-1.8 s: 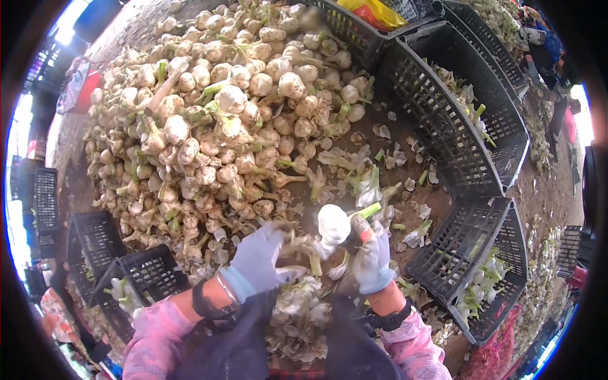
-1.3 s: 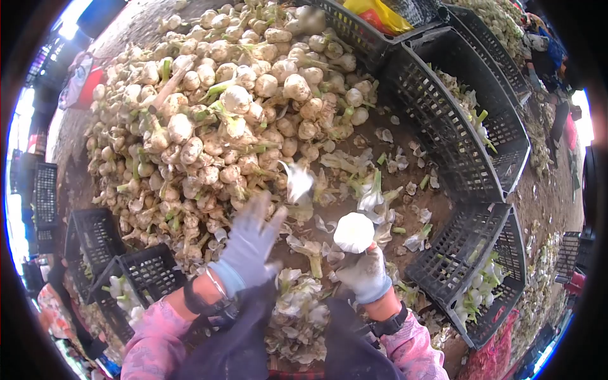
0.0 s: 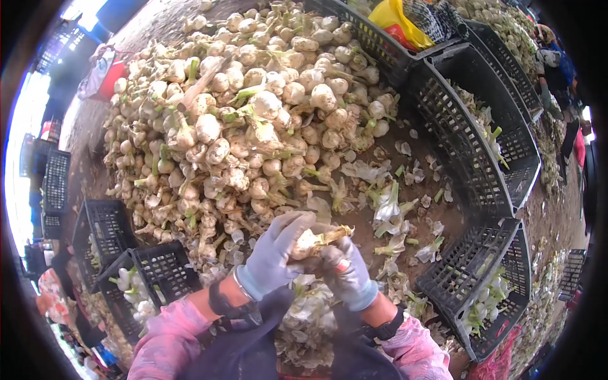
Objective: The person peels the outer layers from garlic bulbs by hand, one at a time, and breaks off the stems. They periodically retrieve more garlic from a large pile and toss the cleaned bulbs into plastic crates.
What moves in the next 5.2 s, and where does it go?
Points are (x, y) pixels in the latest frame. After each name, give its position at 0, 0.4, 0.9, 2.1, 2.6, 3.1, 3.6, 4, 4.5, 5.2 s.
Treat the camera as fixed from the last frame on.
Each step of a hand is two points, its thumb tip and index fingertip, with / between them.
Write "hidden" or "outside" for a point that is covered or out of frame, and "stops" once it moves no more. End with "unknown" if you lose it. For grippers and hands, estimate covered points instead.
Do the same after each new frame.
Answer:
garlic bulb: (304, 244) (317, 251) (312, 260) (309, 260) (314, 252) (318, 242) (325, 281) (334, 253) (326, 259) (341, 269)
left hand: (317, 265)/(310, 218) (330, 264)/(323, 223) (315, 261)/(325, 242) (295, 230)/(322, 232) (332, 270)/(317, 229) (327, 262)/(318, 225) (328, 309)/(337, 258) (326, 270)/(332, 232) (310, 243)/(313, 232) (278, 224)/(302, 231)
right hand: (323, 252)/(314, 229) (330, 249)/(321, 229) (337, 244)/(339, 228) (323, 271)/(321, 252) (333, 257)/(336, 243) (340, 251)/(344, 240) (375, 219)/(378, 208) (347, 269)/(335, 229) (324, 275)/(323, 251) (366, 266)/(334, 238)

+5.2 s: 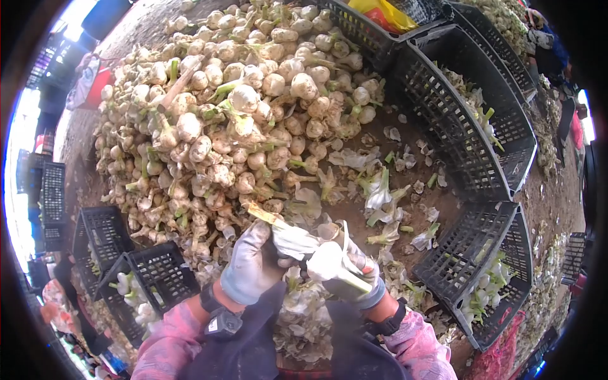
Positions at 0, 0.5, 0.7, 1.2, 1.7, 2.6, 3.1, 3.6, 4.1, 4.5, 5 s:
garlic bulb: (326, 261) (328, 242) (322, 250) (329, 256) (280, 257) hidden hidden hidden hidden hidden hidden
garlic bulb: hidden hidden hidden hidden hidden (289, 200) (299, 227) (293, 243) stops
left hand: (258, 218)/(283, 223) (313, 256)/(306, 235) (300, 252)/(300, 238) (290, 235)/(293, 232) (281, 242)/(296, 228) (278, 226)/(267, 201) (308, 247)/(295, 205) (307, 264)/(302, 216) (316, 264)/(300, 210) stops
right hand: (351, 257)/(319, 230) (339, 260)/(338, 220) (327, 273)/(334, 234) (354, 251)/(321, 221) (314, 246)/(295, 225) (292, 211)/(301, 188) (304, 233)/(303, 221) (315, 242)/(311, 230) (312, 251)/(309, 232) (314, 249)/(309, 228) (317, 259)/(314, 235)

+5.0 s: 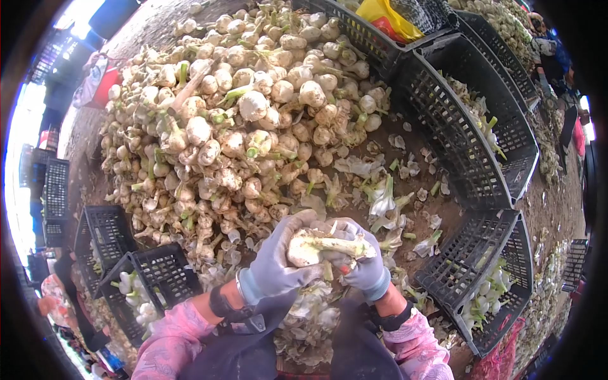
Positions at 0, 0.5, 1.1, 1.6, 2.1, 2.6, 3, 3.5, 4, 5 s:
garlic bulb: (304, 249) (306, 256) (318, 241) (309, 245) (324, 263) (326, 254) (332, 259) (321, 240) (328, 241) (131, 288)
left hand: (322, 271)/(309, 214) (305, 260)/(323, 223) (312, 250)/(315, 220) (321, 264)/(319, 230) (330, 291)/(339, 245) (319, 277)/(330, 236) (324, 257)/(327, 239) (313, 234)/(312, 233) (304, 265)/(284, 228) (123, 273)/(122, 270)
right hand: (323, 263)/(321, 240) (327, 251)/(326, 232) (337, 247)/(337, 244) (333, 247)/(333, 230) (347, 235)/(348, 219) (362, 260)/(356, 223) (331, 274)/(335, 243) (343, 256)/(334, 223) (343, 250)/(329, 237) (272, 222)/(271, 196)

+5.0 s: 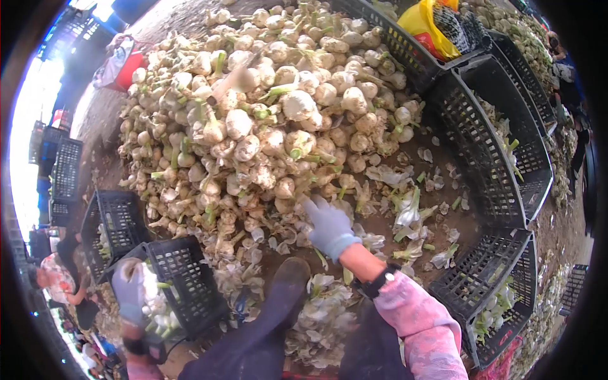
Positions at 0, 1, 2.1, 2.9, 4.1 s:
garlic bulb: hidden (337, 257) (340, 282) (367, 257) (385, 248)
left hand: (138, 265)/(137, 262) (338, 272)/(349, 238) (335, 287)/(362, 271) (346, 273)/(357, 235) (326, 286)/(336, 274)
right hand: (306, 225)/(307, 199) (355, 256)/(343, 241) (381, 235)/(391, 207) (378, 274)/(380, 254) (411, 243)/(402, 236)

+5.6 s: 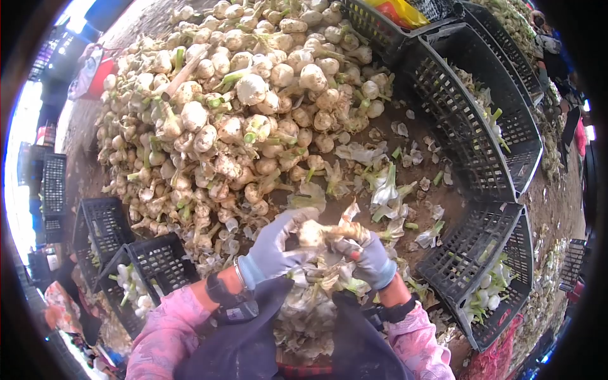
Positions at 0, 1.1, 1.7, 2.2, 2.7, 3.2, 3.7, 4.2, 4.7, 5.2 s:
garlic bulb: (312, 235) (311, 236) (317, 219) (309, 222) (315, 238) (305, 242) (304, 240) (301, 240) (294, 238) (285, 239)
left hand: (318, 256)/(311, 213) (317, 254)/(313, 214) (291, 216)/(321, 212) (297, 223)/(303, 202) (304, 247)/(315, 226) (310, 250)/(307, 228) (308, 250)/(305, 229) (295, 239)/(302, 230) (289, 231)/(301, 226) (296, 239)/(297, 231)
right hand: (336, 244)/(331, 236) (329, 250)/(330, 234) (341, 235)/(341, 220) (341, 240)/(332, 229) (329, 239)/(329, 221) (317, 246)/(322, 227) (322, 242)/(316, 231) (318, 240)/(324, 230) (309, 237)/(310, 223) (303, 251)/(308, 232)

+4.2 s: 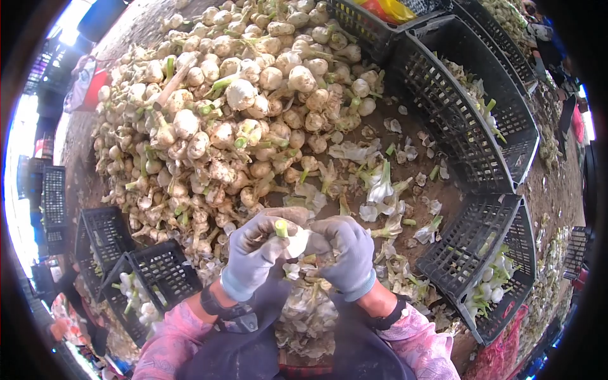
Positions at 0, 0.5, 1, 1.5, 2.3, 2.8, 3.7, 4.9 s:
garlic bulb: (293, 241) (286, 240) (277, 241) (256, 230) (479, 273) hidden hidden hidden
garlic bulb: (310, 163) (310, 163) (310, 163) (310, 163) (310, 163) (315, 164) (322, 213) (322, 225)
left hand: (287, 241)/(293, 231) (280, 233)/(292, 227) (287, 240)/(288, 232) (232, 204)/(253, 208) (309, 186)/(306, 169) (311, 183)/(322, 167) (332, 233)/(320, 198) (311, 225)/(329, 215)
right hand: (311, 240)/(316, 230) (301, 237)/(302, 224) (296, 252)/(299, 233) (325, 267)/(317, 257) (482, 241)/(485, 243) (332, 210)/(336, 191) (345, 217)/(339, 204) (344, 231)/(342, 220)

